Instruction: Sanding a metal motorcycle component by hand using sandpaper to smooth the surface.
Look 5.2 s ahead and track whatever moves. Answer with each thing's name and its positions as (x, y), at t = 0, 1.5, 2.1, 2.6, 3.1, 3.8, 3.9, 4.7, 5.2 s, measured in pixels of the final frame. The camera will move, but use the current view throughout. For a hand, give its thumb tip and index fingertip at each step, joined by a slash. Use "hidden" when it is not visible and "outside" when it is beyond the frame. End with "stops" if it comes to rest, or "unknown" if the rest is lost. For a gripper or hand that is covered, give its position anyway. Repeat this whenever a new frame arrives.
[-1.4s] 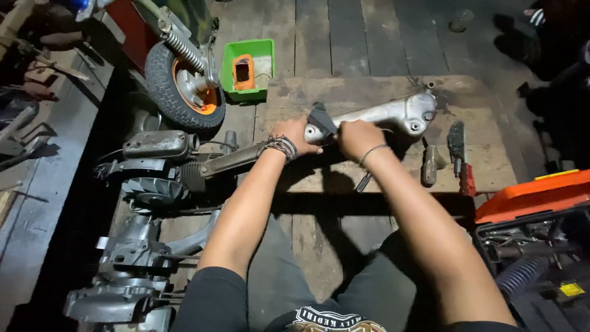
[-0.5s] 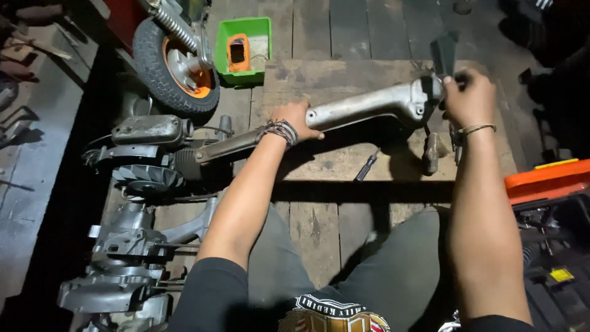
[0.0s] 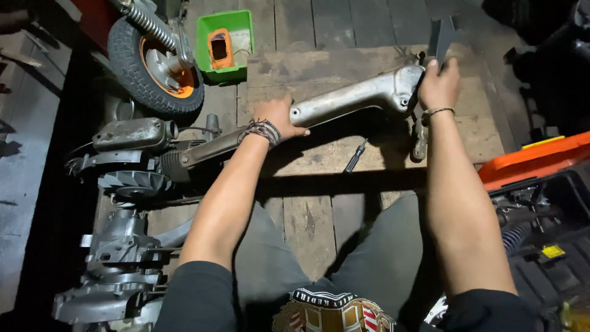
dark folded sandpaper: (440, 41) (373, 64) (334, 84) (324, 86) (357, 64) (318, 91) (310, 96) (369, 71) (378, 65)
long silver metal motorcycle engine casing: (311, 112) (308, 100) stops
left hand: (309, 133)/(290, 91) (313, 114)/(293, 79) (310, 114)/(293, 79) (312, 113)/(289, 79) (311, 113)/(288, 81) stops
right hand: (435, 60)/(439, 66) (385, 78)/(382, 64) (365, 104)/(346, 96) (346, 109)/(332, 97) (372, 91)/(375, 77) (338, 108)/(338, 107) (324, 113)/(323, 103) (368, 100)/(377, 73) (371, 86)/(382, 72)

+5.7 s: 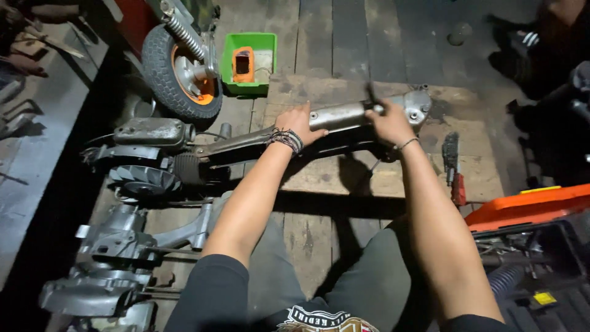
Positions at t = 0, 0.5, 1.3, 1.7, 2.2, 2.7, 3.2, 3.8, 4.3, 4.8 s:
dark folded sandpaper: (372, 97) (347, 98) (337, 112) (388, 104) (394, 108) (378, 94) (379, 96) (339, 112) (329, 112) (335, 109)
long silver metal motorcycle engine casing: (327, 118) (327, 118) (325, 119) (327, 119) (328, 118) (327, 119) (328, 118) (324, 120) (320, 119) (307, 123)
left hand: (326, 133)/(307, 104) (324, 133)/(306, 104) (322, 134)/(306, 105) (324, 132)/(307, 104) (322, 134)/(308, 104) (323, 136)/(308, 105) (325, 134)/(308, 105) (323, 134)/(307, 105) (323, 131)/(309, 111) (307, 138)/(294, 111)
right hand: (366, 111)/(372, 102) (341, 120)/(353, 111) (333, 130)/(341, 119) (380, 124)/(390, 120) (388, 127)/(396, 117) (382, 109)/(382, 106) (386, 111)/(390, 98) (343, 135)/(348, 125) (334, 138)/(339, 131) (337, 129)/(344, 105)

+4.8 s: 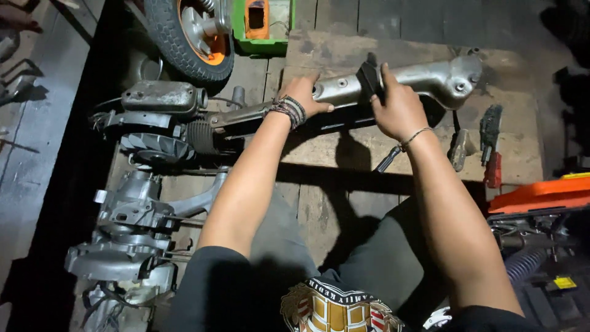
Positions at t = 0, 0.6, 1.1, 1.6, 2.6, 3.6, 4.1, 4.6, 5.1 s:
dark folded sandpaper: (370, 77) (346, 76) (337, 72) (336, 63) (347, 85) (368, 71) (398, 25) (428, 26) (389, 19)
left hand: (333, 108)/(318, 75) (337, 108)/(317, 86) stops
right hand: (370, 101)/(380, 72) (353, 105)/(356, 63) (343, 103)/(345, 62) (344, 98)/(345, 52) (355, 109)/(354, 72) (367, 99)/(379, 64) (393, 53)/(389, 44) (406, 44)/(433, 34) (367, 42)/(372, 45)

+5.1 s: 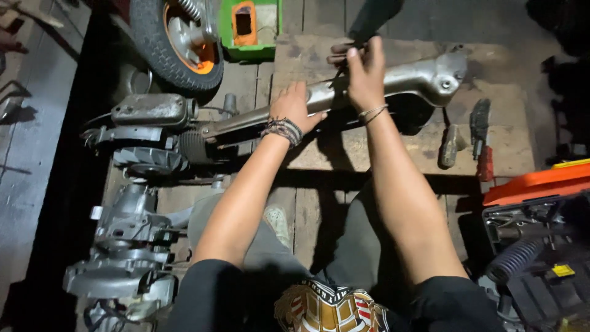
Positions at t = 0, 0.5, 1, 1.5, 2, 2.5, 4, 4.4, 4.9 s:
dark folded sandpaper: (371, 23) (333, 43) (329, 46) (349, 37) (332, 39) (337, 42) (327, 41) (335, 44) (342, 22)
left hand: (325, 113)/(305, 91) (320, 115)/(302, 89) (321, 115)/(302, 89) (320, 116)/(303, 94) (320, 115)/(303, 92) (317, 116)/(302, 94) (310, 114)/(301, 100) (323, 114)/(303, 90) (323, 108)/(303, 84)
right hand: (351, 46)/(355, 49) (326, 68)/(324, 59) (326, 72)/(327, 64) (330, 66)/(341, 62) (327, 73)/(331, 67) (323, 70)/(324, 69) (324, 75)/(321, 66) (329, 81)/(329, 68) (331, 65)/(340, 67)

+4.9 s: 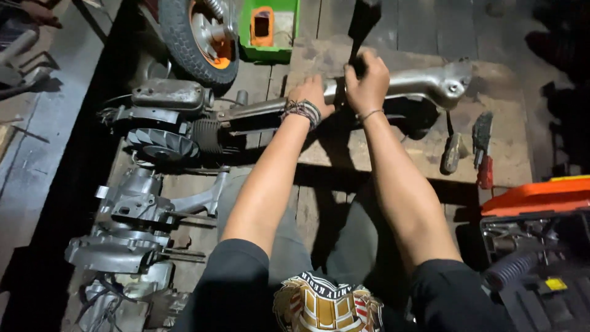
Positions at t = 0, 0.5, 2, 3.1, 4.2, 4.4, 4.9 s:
dark folded sandpaper: (363, 26) (361, 38) (364, 28) (344, 37) (353, 39) (353, 39) (339, 42)
right hand: (349, 65)/(357, 67) (347, 70)/(350, 72) (342, 65)/(358, 67) (342, 73)/(348, 68) (387, 49)/(391, 50) (382, 62)/(382, 59) (348, 75)/(348, 78)

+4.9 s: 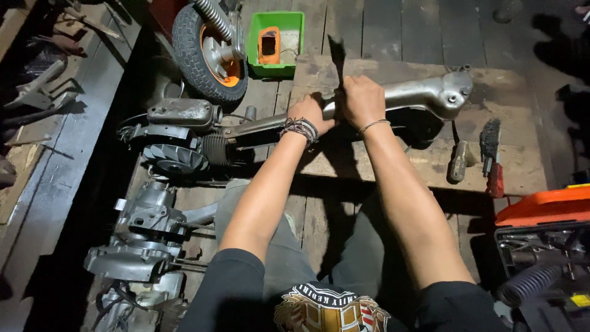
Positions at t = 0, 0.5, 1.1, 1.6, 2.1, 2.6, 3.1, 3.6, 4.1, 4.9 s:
dark folded sandpaper: (337, 58) (335, 62) (349, 54) (352, 54) (353, 54) (342, 57) (337, 69) (338, 68) (338, 63) (350, 61)
left hand: (335, 120)/(315, 106) (336, 119)/(317, 106) (322, 126)/(317, 95) (329, 124)/(319, 106) (323, 123)/(316, 104) (329, 128)/(316, 103) (321, 113)/(318, 103) (338, 117)/(321, 104) (332, 118)/(318, 100) (332, 123)/(318, 104)
right hand: (347, 88)/(348, 92) (344, 106)/(346, 93) (339, 78)/(335, 71) (337, 60)/(335, 82) (338, 69)/(344, 67) (324, 66)/(331, 85) (332, 79)/(334, 78) (316, 71)/(325, 73) (331, 81)/(344, 78) (342, 92)/(340, 81)

